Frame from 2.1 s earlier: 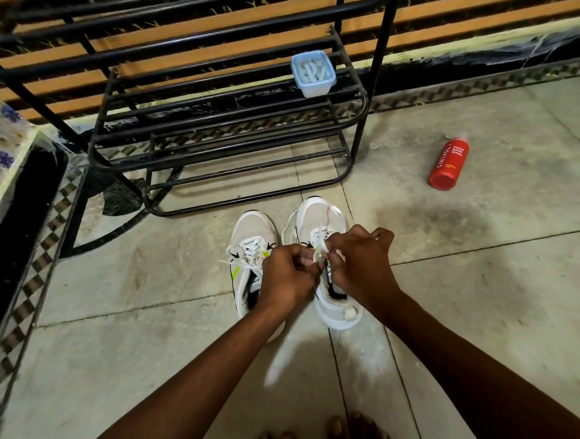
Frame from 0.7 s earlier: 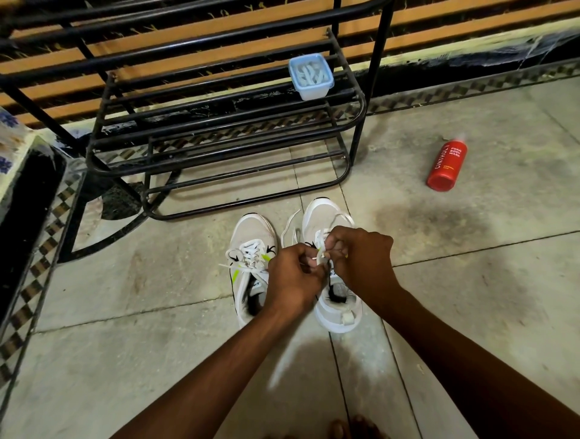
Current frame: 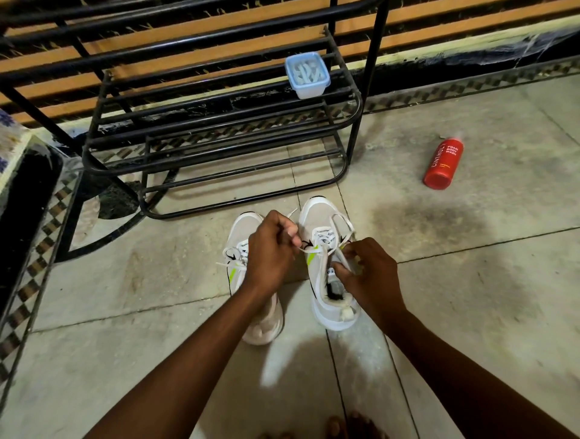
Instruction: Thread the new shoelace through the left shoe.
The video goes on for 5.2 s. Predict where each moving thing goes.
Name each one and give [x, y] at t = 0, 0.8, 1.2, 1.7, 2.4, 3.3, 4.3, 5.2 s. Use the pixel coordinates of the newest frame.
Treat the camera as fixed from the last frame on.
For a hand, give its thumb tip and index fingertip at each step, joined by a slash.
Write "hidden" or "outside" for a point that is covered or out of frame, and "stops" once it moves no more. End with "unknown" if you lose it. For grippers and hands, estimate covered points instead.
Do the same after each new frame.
white shoelace: [322, 247] [316, 244] [320, 241] [320, 249] [323, 246] [301, 209] [312, 245] [337, 242]
left hand: [285, 234]/[291, 235] [270, 197]/[272, 202] [297, 240]/[309, 242] [323, 261]/[316, 257] [311, 261]/[309, 262] [243, 210]/[248, 210] [285, 235]/[279, 235] [335, 252]/[331, 253]
right hand: [338, 266]/[346, 257] [335, 268]/[339, 256] [337, 267]/[337, 258] [339, 266]/[339, 262] [344, 262]/[345, 260] [326, 211]/[327, 214] [334, 245]/[347, 227] [353, 261]/[355, 246]

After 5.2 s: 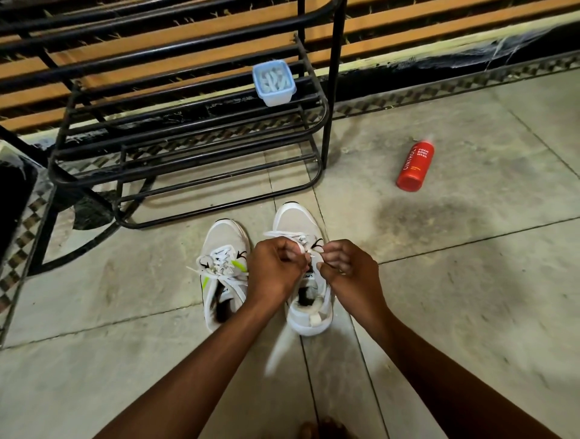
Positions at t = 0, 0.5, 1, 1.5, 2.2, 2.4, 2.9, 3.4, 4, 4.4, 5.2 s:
left hand: [306, 257]/[301, 258] [306, 258]/[302, 265] [300, 255]/[306, 260] [302, 258]/[304, 262] [300, 257]/[302, 261] [299, 258]/[298, 258] [304, 259]/[302, 261] [310, 262]/[300, 261] [312, 279]/[288, 260] [312, 277]/[290, 258] [308, 273]/[289, 279]
right hand: [322, 266]/[324, 251] [317, 267]/[321, 249] [314, 266]/[314, 255] [319, 263]/[315, 256] [316, 264]/[312, 257] [314, 266]/[310, 259] [315, 264]/[312, 255] [319, 257]/[312, 259] [354, 234]/[351, 233] [340, 272]/[335, 274] [328, 275]/[327, 269]

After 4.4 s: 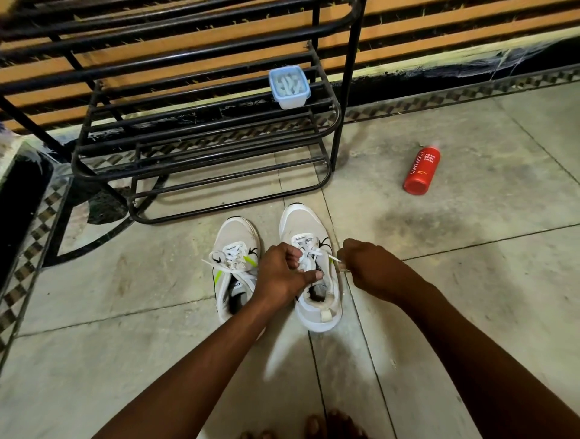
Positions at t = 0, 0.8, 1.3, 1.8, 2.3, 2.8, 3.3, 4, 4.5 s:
white shoelace: [314, 251] [313, 253] [309, 253] [306, 249] [307, 250] [305, 253] [297, 262] [309, 257] [304, 262]
left hand: [322, 274]/[300, 256] [318, 270]/[299, 275] [286, 247]/[283, 253] [288, 230]/[281, 235] [286, 203]/[285, 204] [288, 201]/[277, 176] [286, 187]/[272, 165] [283, 121]/[287, 130] [277, 111]/[276, 112]
right hand: [350, 269]/[344, 271] [337, 272]/[337, 266] [315, 277]/[324, 267] [324, 253]/[329, 245] [334, 217]/[335, 225] [352, 177]/[338, 188] [328, 149]/[317, 158] [331, 124]/[336, 110] [309, 127]/[316, 116]

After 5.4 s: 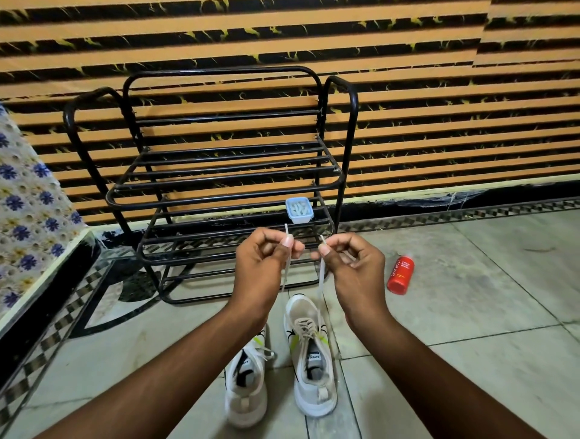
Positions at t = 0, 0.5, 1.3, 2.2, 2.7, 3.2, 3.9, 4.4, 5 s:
left hand: [288, 240]/[291, 241] [278, 311]/[290, 301] [317, 362]/[293, 348] [316, 369]/[290, 349] [319, 364]/[296, 344] [287, 287]/[289, 271] [312, 251]/[309, 252] [313, 248]/[313, 252] [307, 246]/[306, 250]
right hand: [323, 246]/[324, 244] [341, 299]/[334, 294] [311, 340]/[311, 339] [322, 345]/[318, 345] [333, 339]/[323, 340] [332, 297]/[331, 288] [332, 245]/[339, 232] [328, 247]/[338, 236] [322, 247]/[332, 237]

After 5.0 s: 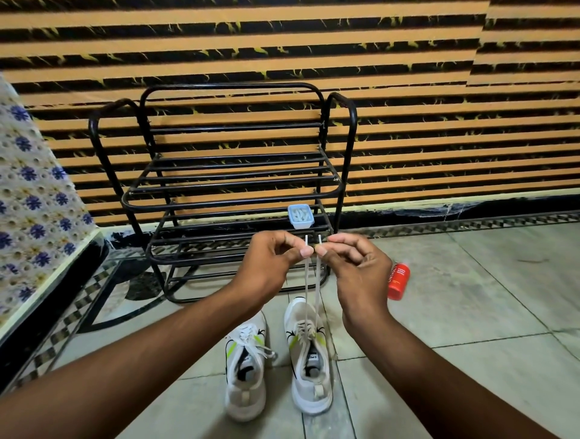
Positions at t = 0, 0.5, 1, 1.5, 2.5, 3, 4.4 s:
white shoelace: [307, 323] [308, 324] [308, 325] [308, 328] [312, 338] [291, 339] [317, 313]
left hand: [307, 248]/[306, 251] [307, 246]/[307, 250] [308, 251]/[307, 253] [303, 262]/[303, 265] [316, 324]/[316, 329] [268, 310]/[278, 311] [311, 312]/[308, 316]
right hand: [320, 249]/[330, 239] [321, 249]/[331, 240] [319, 251]/[329, 240] [347, 257]/[347, 255] [313, 341]/[316, 347] [295, 351]/[297, 342] [339, 306]/[327, 300]

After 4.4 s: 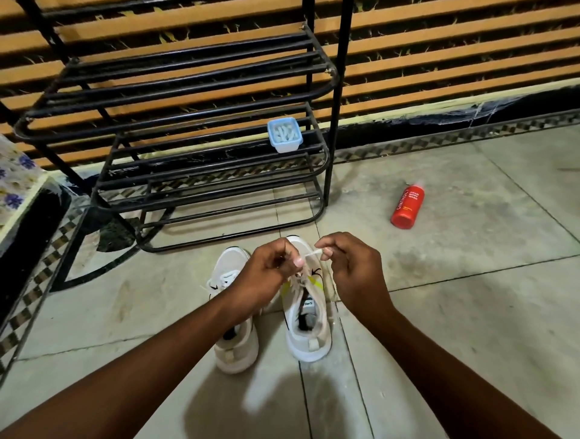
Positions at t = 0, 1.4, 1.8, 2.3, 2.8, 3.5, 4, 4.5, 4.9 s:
white shoelace: [308, 261] [298, 265] [296, 268] [297, 284] [299, 285] [299, 286] [299, 284] [300, 278] [298, 270]
left hand: [300, 260]/[296, 266] [287, 251]/[293, 256] [281, 255]/[279, 254] [245, 287]/[242, 287] [236, 296]/[235, 297] [231, 305]/[231, 302] [248, 287]/[247, 293] [293, 255]/[286, 273] [291, 269]/[296, 260]
right hand: [336, 251]/[320, 245] [310, 261]/[310, 262] [315, 267]/[315, 268] [363, 275]/[357, 278] [373, 287]/[367, 294] [370, 291]/[361, 295] [363, 302]/[360, 309] [327, 261]/[321, 271] [311, 261]/[305, 262]

